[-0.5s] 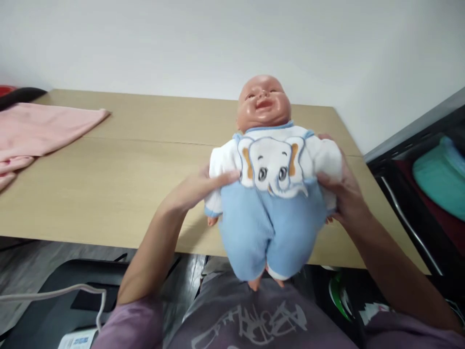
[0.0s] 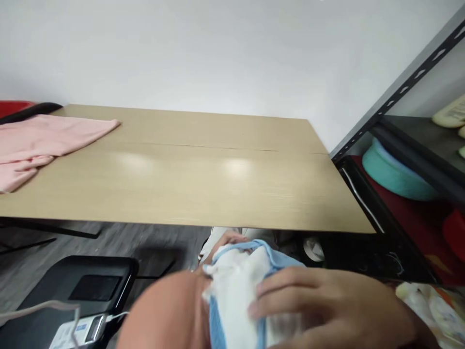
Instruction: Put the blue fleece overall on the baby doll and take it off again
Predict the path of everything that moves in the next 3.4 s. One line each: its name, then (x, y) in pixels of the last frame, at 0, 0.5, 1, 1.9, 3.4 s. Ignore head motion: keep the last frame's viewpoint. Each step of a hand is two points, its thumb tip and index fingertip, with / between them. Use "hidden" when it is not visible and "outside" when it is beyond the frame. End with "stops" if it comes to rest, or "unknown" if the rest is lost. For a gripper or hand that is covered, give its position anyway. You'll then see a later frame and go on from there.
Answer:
baby doll in blue and white fleece overall: (251, 291) (237, 280) (242, 272) (245, 284) (242, 288)
right hand: outside/(254, 340) (243, 334)/(236, 297) (242, 325)/(249, 320) (255, 252)/(244, 250) (256, 234)/(261, 239)

